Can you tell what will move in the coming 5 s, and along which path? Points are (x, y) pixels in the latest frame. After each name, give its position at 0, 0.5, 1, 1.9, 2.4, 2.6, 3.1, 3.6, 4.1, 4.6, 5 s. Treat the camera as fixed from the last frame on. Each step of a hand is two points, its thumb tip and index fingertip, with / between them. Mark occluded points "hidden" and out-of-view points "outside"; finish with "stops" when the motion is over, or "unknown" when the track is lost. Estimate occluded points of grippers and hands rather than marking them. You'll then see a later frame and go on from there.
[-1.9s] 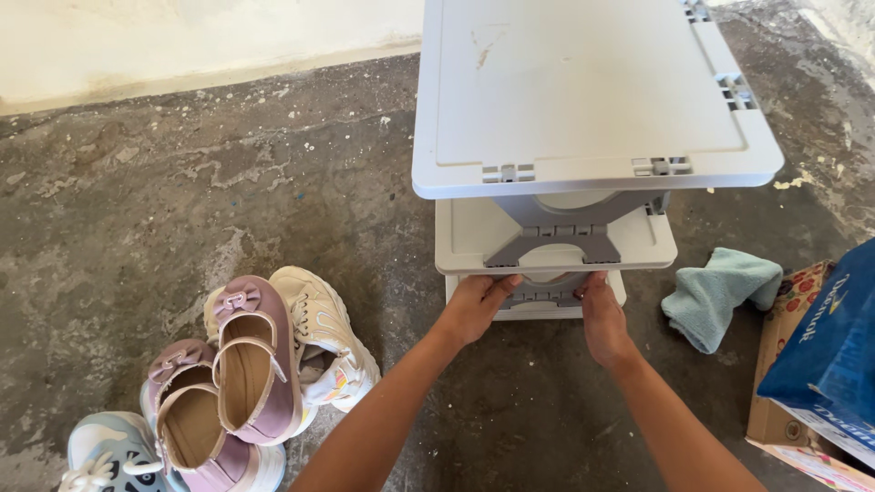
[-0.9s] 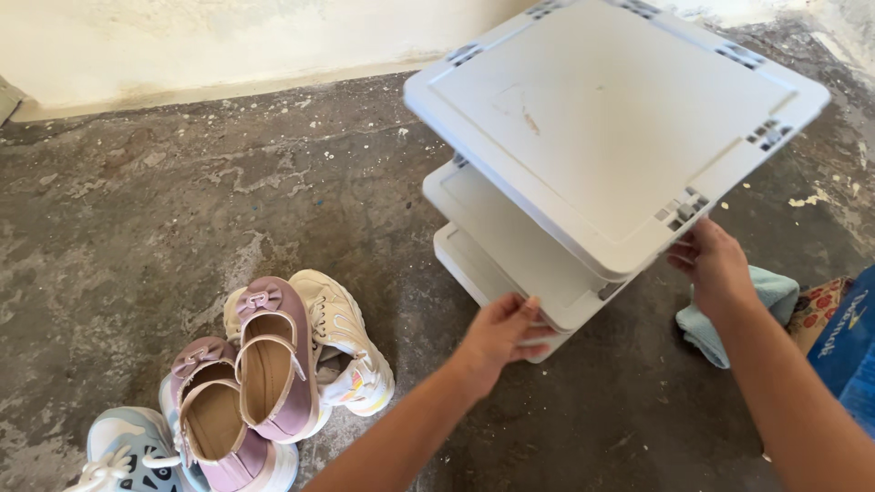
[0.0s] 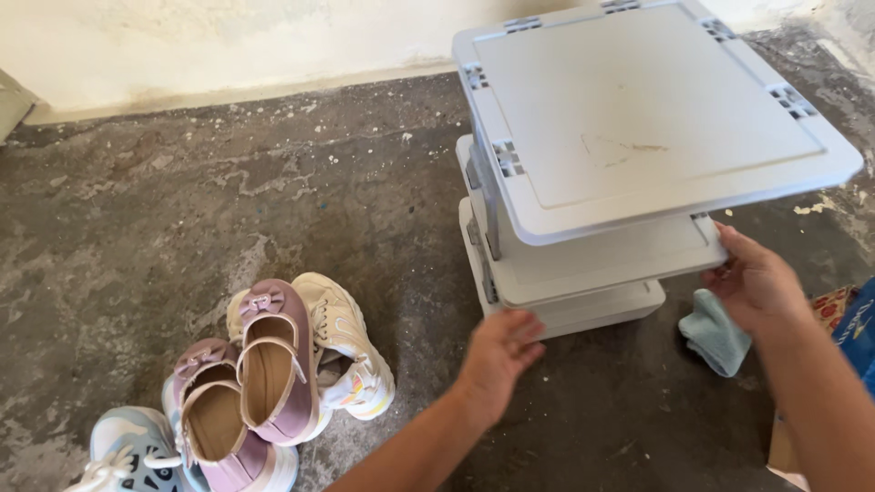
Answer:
white and grey folding shoe rack: (615, 171) (624, 179) (625, 179) (624, 173) (630, 160) (639, 157) (627, 161) (629, 161) (630, 169) (630, 174) (622, 169)
left hand: (521, 312)/(529, 304) (479, 274)/(495, 271) (516, 338)/(470, 288) (545, 388)/(520, 324) (554, 387)/(528, 319) (514, 347)/(501, 310) (502, 298)/(473, 237) (495, 273)/(494, 233) (505, 250)/(517, 247) (506, 259)/(511, 254) (500, 249)/(506, 242)
right hand: (726, 229)/(704, 225) (714, 261)/(704, 250) (626, 278)/(600, 258) (618, 239)/(615, 231) (683, 193)/(667, 176) (693, 189)/(678, 169) (668, 216)/(660, 203) (755, 146)/(733, 101) (791, 119)/(733, 111) (829, 159)/(770, 152) (801, 144)/(758, 134)

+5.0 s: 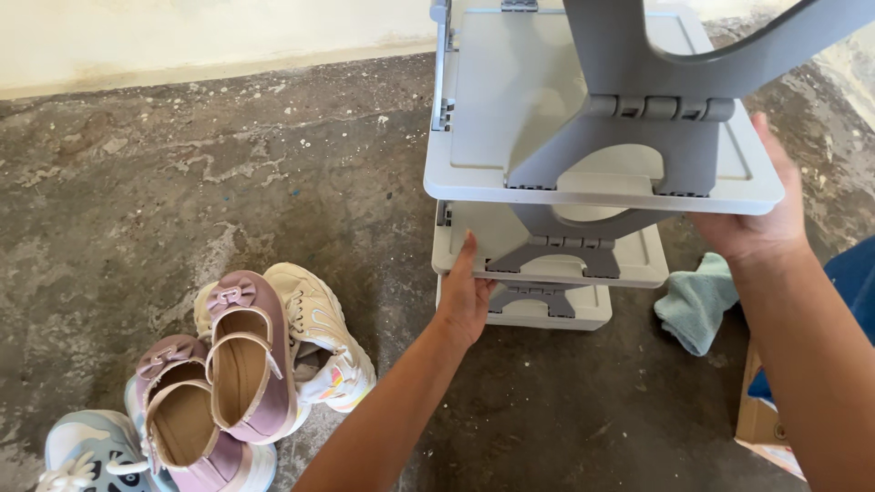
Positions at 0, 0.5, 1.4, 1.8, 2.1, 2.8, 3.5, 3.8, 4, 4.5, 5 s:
white and grey folding shoe rack: (591, 153) (583, 154) (558, 158) (570, 162) (559, 160) (571, 165) (565, 156) (563, 158) (554, 150) stops
left hand: (473, 239)/(480, 231) (466, 241)/(471, 232) (483, 250)/(483, 239) (487, 254)/(485, 239) (484, 259)/(483, 244) (487, 259)/(502, 255) (519, 292)/(518, 277) (518, 287)/(509, 299) (518, 283)/(507, 298) (510, 277)/(515, 285) (513, 282)/(511, 296)
right hand: (760, 124)/(720, 115) (568, 302)/(571, 269) (619, 261)/(567, 254) (623, 263)/(560, 261) (618, 267)/(551, 264) (618, 274)/(571, 259) (609, 273)/(565, 267) (604, 276)/(566, 266) (604, 272)/(577, 256) (609, 275)/(579, 260) (587, 296)/(565, 277)

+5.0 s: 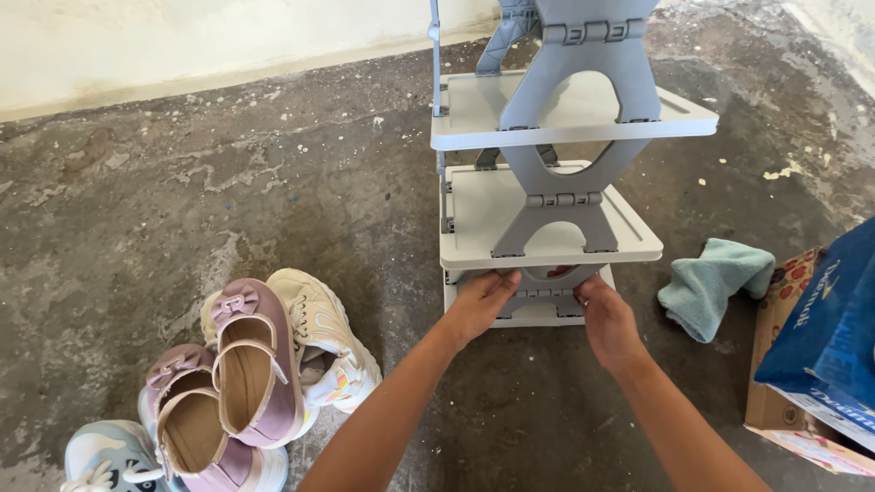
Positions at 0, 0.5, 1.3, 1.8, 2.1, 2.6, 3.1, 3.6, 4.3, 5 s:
left hand: (514, 278)/(513, 292) (408, 309)/(409, 321) (427, 107)/(407, 117) (440, 120)/(414, 123) (454, 154)/(424, 151) (460, 345)/(417, 340) (510, 269)/(510, 291) (504, 266)/(511, 282) (503, 264)/(510, 283) (428, 263)/(437, 259)
right hand: (589, 291)/(566, 272) (577, 282)/(559, 266) (575, 278)/(559, 264) (595, 266)/(567, 254) (597, 269)/(567, 278) (600, 268)/(565, 261) (603, 253)/(565, 254) (593, 272)/(566, 277) (603, 250)/(564, 252) (647, 245)/(609, 238)

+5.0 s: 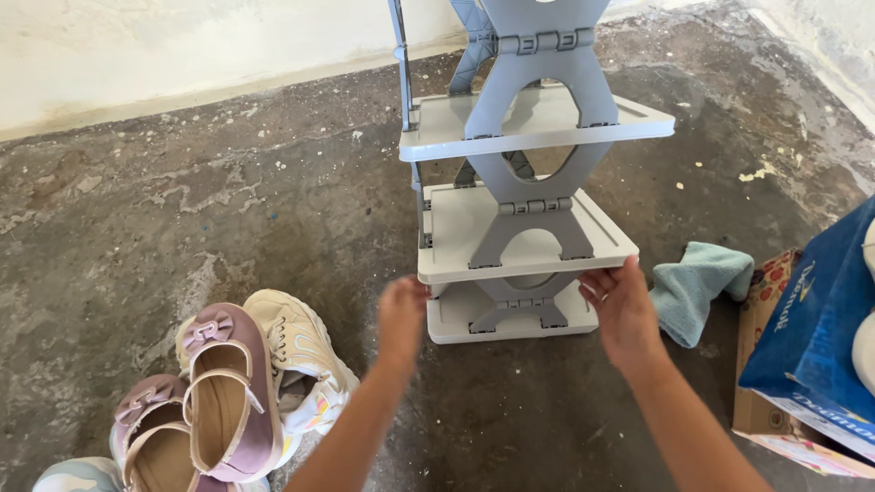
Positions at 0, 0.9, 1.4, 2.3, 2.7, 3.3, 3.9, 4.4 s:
white and grey folding shoe rack: (524, 157) (525, 159) (500, 184) (497, 180) (496, 165) (494, 158) (491, 157) (548, 149)
left hand: (414, 283)/(424, 277) (444, 255)/(445, 261) (495, 327)/(496, 331) (439, 289)/(443, 285) (505, 318)/(497, 300) (442, 275)/(451, 276) (445, 277)/(462, 284) (439, 249)/(452, 256)
right hand: (634, 259)/(596, 252) (621, 243)/(594, 249) (632, 196)/(612, 203) (552, 310)/(592, 285) (636, 243)/(629, 218) (564, 285)/(566, 264) (557, 270)/(553, 242) (560, 272)/(555, 260)

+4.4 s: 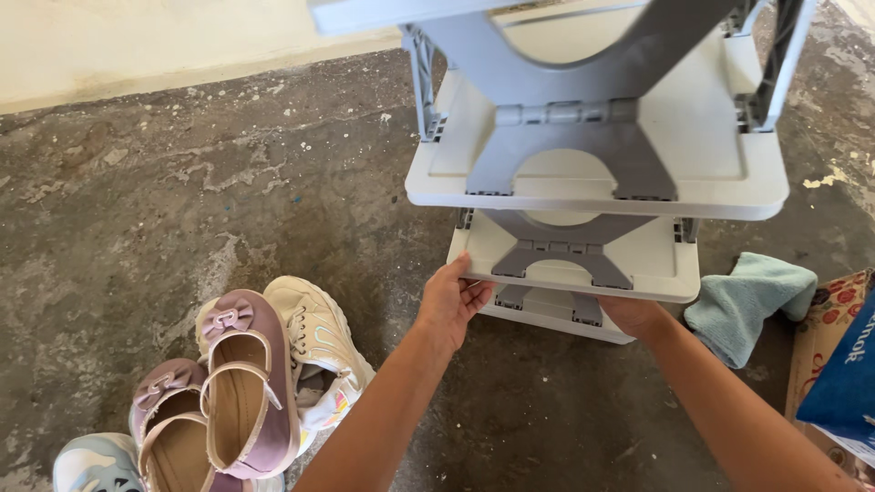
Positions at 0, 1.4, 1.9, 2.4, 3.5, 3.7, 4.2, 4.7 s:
white and grey folding shoe rack: (588, 150) (635, 168) (635, 166) (627, 171) (630, 175) stops
left hand: (463, 254)/(476, 262) (465, 242)/(482, 246) (495, 267)/(503, 273) (499, 264)/(517, 264) (542, 312)/(529, 304) (547, 313)/(543, 300) (544, 312)/(544, 297) (547, 317)/(543, 310)
right hand: (590, 284)/(585, 270) (565, 301)/(556, 291) (597, 308)/(596, 306) (598, 314)/(569, 307) (634, 314)/(604, 295) (635, 322)/(602, 327) (622, 321)/(597, 310) (630, 316)/(598, 317)

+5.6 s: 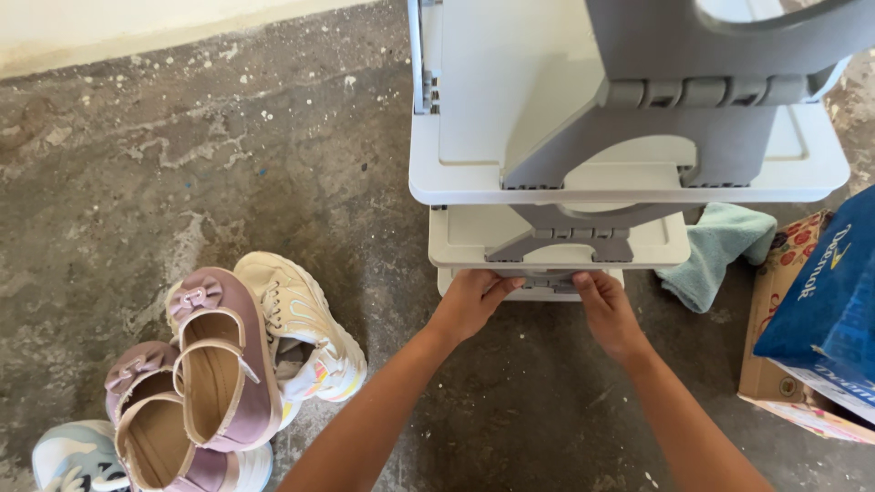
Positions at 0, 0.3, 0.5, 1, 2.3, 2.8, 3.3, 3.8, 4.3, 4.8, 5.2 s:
white and grey folding shoe rack: (604, 137) (604, 144) (607, 144) (608, 135) (589, 129) (585, 131) (588, 121) (586, 127) (586, 118) (569, 117) (581, 115)
left hand: (520, 280)/(518, 275) (521, 281)/(521, 271) (523, 280)/(521, 274) (482, 281)/(483, 258) (541, 264)/(534, 255) (536, 263)/(535, 257) (510, 274)/(501, 258) (432, 200)/(449, 205) (432, 187)/(446, 202) (458, 227)/(469, 222) (432, 172)/(435, 170)
right hand: (579, 276)/(560, 278) (597, 284)/(577, 279) (596, 276)/(573, 289) (616, 279)/(599, 261) (600, 251)/(573, 260) (619, 243)/(584, 253) (625, 245)/(590, 232) (649, 218)/(631, 222) (653, 220)/(635, 218) (672, 174)/(655, 182) (566, 262)/(543, 268)

